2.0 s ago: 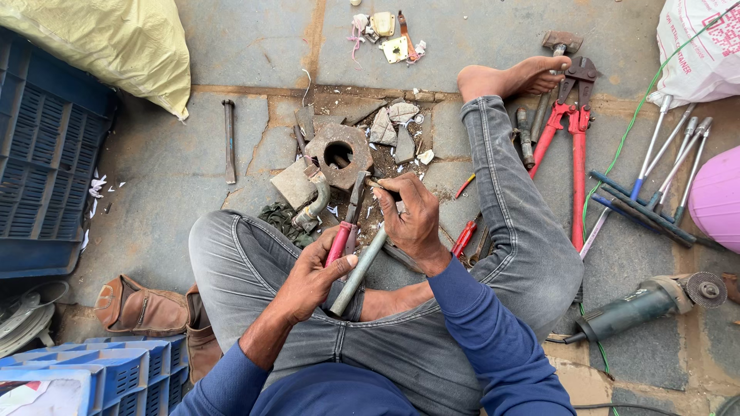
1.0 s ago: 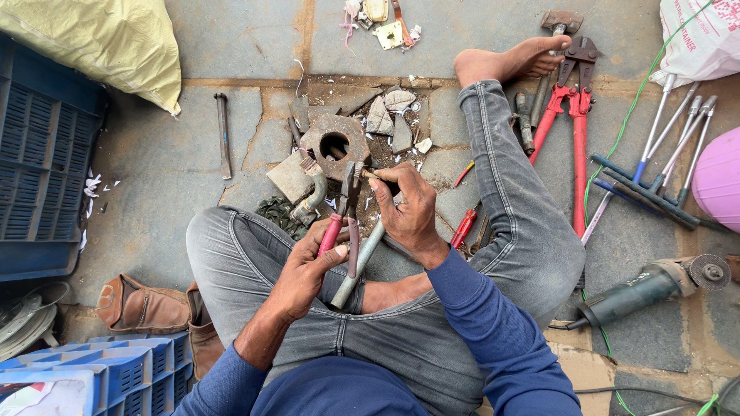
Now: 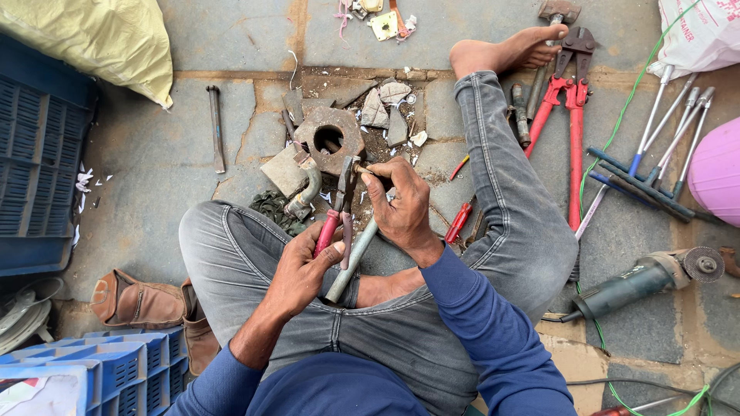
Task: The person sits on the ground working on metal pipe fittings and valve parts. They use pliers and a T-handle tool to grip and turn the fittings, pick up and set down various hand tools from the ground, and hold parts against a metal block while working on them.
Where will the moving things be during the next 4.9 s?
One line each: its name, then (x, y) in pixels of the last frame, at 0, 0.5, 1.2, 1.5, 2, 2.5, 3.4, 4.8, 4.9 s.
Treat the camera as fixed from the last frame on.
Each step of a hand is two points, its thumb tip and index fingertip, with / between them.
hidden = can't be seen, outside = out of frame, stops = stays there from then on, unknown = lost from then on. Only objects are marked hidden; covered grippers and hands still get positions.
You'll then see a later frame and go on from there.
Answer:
red-handled pliers: (341, 205) (342, 205) (351, 206) (342, 207) (340, 212) (334, 206) (335, 215) stops
small brass valve part: (361, 170) (362, 171) (373, 166) (378, 158) (371, 169) (358, 174) (348, 179) (344, 187) (344, 187)
left hand: (342, 246)/(344, 225) (342, 249)/(348, 223) (355, 249)/(358, 239) (346, 249)/(349, 237) (349, 268)/(347, 228) (360, 264)/(337, 232) (338, 244)/(331, 223) (336, 259)/(331, 249) (334, 259)/(329, 252)
right hand: (363, 176)/(371, 171) (362, 178)/(371, 171) (372, 170)/(380, 166) (380, 166)/(388, 159) (380, 170)/(381, 164) (364, 180)/(364, 172) (352, 191)/(358, 183) (348, 198)/(353, 190) (348, 199)/(352, 192)

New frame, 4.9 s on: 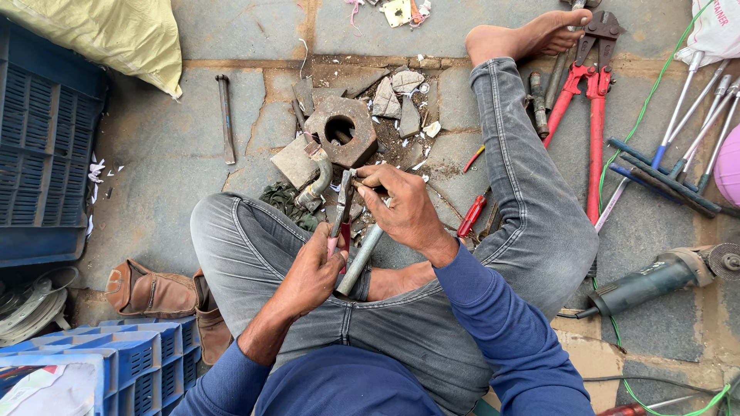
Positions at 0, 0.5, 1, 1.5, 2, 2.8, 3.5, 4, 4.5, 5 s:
red-handled pliers: (342, 210) (342, 214) (341, 214) (342, 214) (322, 203) (286, 210) hidden hidden hidden (304, 208)
small brass valve part: (355, 179) (355, 183) (355, 183) (355, 183) (332, 172) hidden hidden hidden hidden hidden
left hand: (345, 252)/(339, 245) (347, 256)/(339, 245) (345, 255)/(337, 237) (344, 257)/(355, 230) (348, 234)/(346, 217) (314, 212)/(318, 187) (480, 57)/(517, 78) (510, 21)/(557, 39) (471, 66)/(496, 85) (339, 196)/(345, 178)
right hand: (360, 191)/(363, 184) (359, 192)/(367, 187) (360, 192)/(366, 185) (359, 191)/(366, 186) (413, 148)/(414, 139) (648, 182)/(649, 180) (649, 166)/(672, 182) (640, 157)/(655, 164) (638, 169)/(655, 169) (403, 288)/(407, 279)

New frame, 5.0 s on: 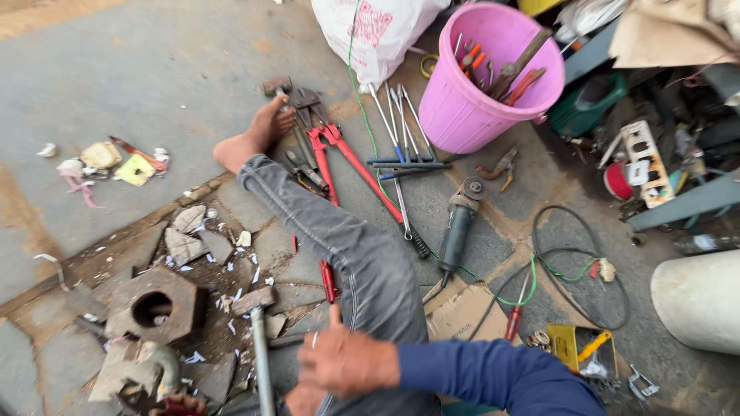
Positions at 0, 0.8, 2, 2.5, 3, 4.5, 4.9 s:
red-handled pliers: (176, 404) (179, 372) (176, 369) (175, 371) (172, 366) (167, 370) (163, 368)
left hand: (206, 358)/(200, 336) (214, 376)/(206, 356) (208, 372)/(203, 351) (205, 374)/(200, 351) (205, 373)/(201, 349) (198, 373)/(196, 351) (196, 373)/(194, 351)
right hand: (326, 386)/(322, 376) outside/(352, 409) outside/(342, 409) (317, 415)/(318, 400) outside outside/(324, 409) (315, 413)/(305, 403)

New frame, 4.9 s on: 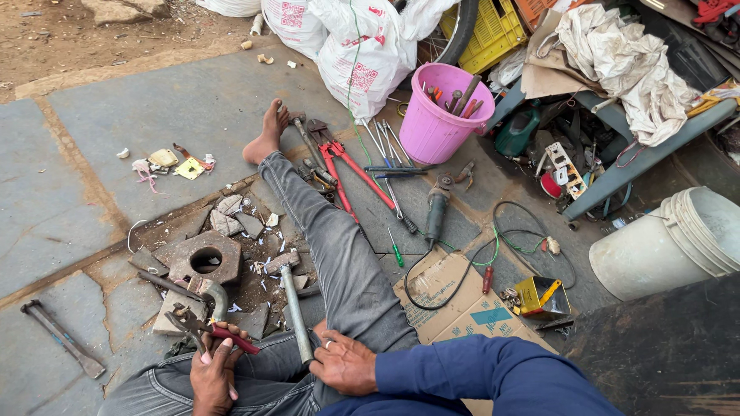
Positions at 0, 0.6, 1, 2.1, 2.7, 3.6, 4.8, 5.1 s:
red-handled pliers: (200, 328) (209, 357) hidden hidden hidden hidden hidden hidden
left hand: (229, 333)/(225, 317) (232, 288)/(233, 272) (284, 150)/(300, 140) (263, 157)/(294, 154) (259, 153)/(296, 148) (257, 148)/(296, 147) (262, 149)/(302, 148) (266, 144)/(303, 144)
right hand: (330, 376)/(321, 368) (307, 386)/(302, 374) (343, 284)/(351, 281) (405, 192)/(405, 183) (418, 190)/(419, 179) (393, 185)/(396, 176) (400, 190)/(393, 180) (401, 189)/(396, 185)

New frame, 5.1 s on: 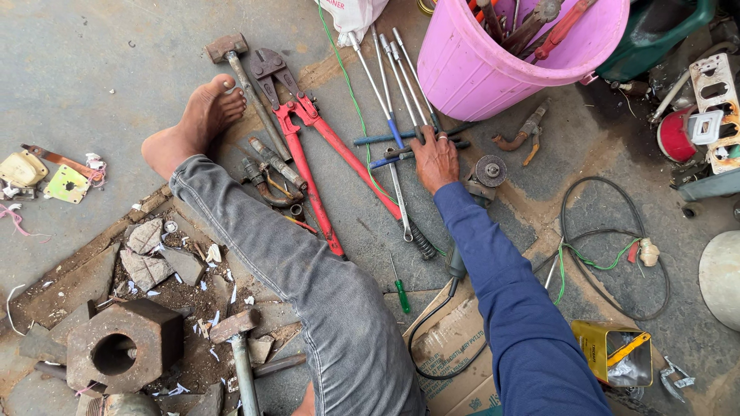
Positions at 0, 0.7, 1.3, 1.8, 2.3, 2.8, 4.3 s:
left hand: (192, 101)/(256, 89) (175, 79)/(241, 100) (192, 107)/(249, 91) (180, 80)/(243, 97) (175, 92)/(246, 98) (173, 91)/(245, 97) (186, 100)/(249, 95)
right hand: (418, 146)/(411, 137) (411, 149)/(406, 134) (373, 158)/(378, 144) (408, 135)/(405, 128) (415, 168)/(421, 146) (396, 136)/(399, 114) (392, 126)/(428, 115)

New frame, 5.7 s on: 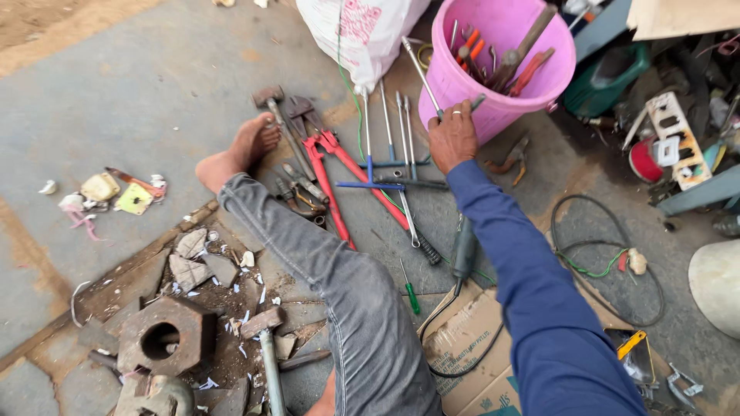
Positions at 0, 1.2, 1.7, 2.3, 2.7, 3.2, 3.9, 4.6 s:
red-handled pliers: hidden (223, 380) (230, 380) (237, 381) (232, 380) (221, 384) outside outside
green-handled T socket wrench: (427, 86) (311, 335) (315, 333) (311, 327) (278, 334) (261, 348) (277, 382) (237, 390)
left hand: (222, 145)/(246, 143) (259, 387)/(245, 371) (261, 388)/(246, 371) (265, 389)/(242, 372) (261, 386)/(245, 371) (253, 385)/(239, 371) outside outside
right hand: (432, 122)/(437, 115) (384, 317)/(385, 303) (378, 311)/(380, 301) (372, 298)/(374, 283) (323, 297)/(337, 271) (343, 323)/(319, 301) (344, 385)/(342, 388) (289, 408)/(282, 394)

